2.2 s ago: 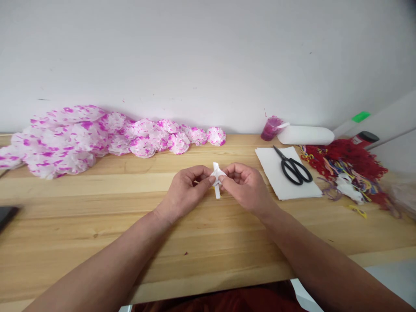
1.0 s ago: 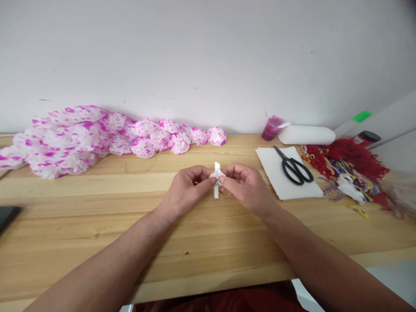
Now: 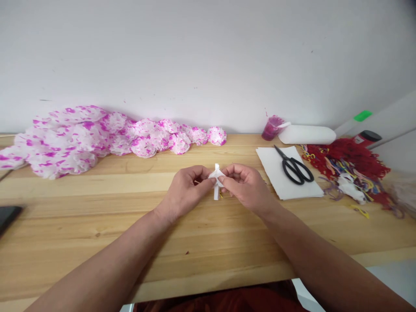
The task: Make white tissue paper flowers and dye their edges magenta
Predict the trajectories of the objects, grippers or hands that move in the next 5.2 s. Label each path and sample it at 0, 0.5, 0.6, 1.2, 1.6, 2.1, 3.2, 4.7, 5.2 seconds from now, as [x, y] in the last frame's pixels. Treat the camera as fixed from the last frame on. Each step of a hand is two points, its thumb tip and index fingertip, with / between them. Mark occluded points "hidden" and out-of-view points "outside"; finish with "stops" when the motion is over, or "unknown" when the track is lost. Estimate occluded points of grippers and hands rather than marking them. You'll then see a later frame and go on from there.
white tissue paper flower with yellow tie: [216, 179] [223, 182] [225, 186] [224, 178] [220, 172] [219, 176] [220, 176] [221, 175] [218, 179]
left hand: [219, 179]/[215, 184] [220, 182]/[214, 186] [222, 182]/[216, 187] [218, 176]/[217, 176] [216, 178]/[217, 178] [217, 178]/[215, 178] [217, 179]/[218, 178] [215, 176]/[218, 177] [216, 176]/[214, 178]
right hand: [217, 178]/[220, 181] [227, 168]/[225, 164] [225, 171]/[223, 164] [227, 169]/[230, 170] [219, 180]/[223, 179] [220, 179]/[225, 183] [223, 180]/[225, 184] [220, 182]/[226, 185] [222, 180]/[226, 190]

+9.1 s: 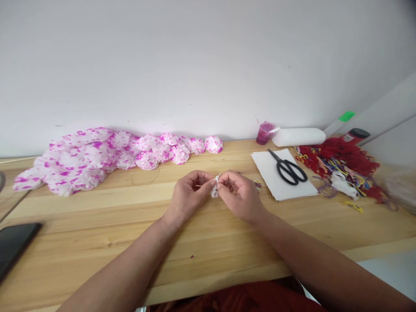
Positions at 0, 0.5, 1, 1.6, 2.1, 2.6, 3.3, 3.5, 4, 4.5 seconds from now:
left hand: [217, 181]/[213, 181] [213, 181]/[210, 183] [215, 179]/[211, 183] [218, 182]/[216, 183] [220, 188]/[215, 169] [211, 173]/[213, 172] [212, 176]/[214, 187] [218, 182]/[214, 187] [217, 186]/[212, 193] [217, 187]/[214, 195]

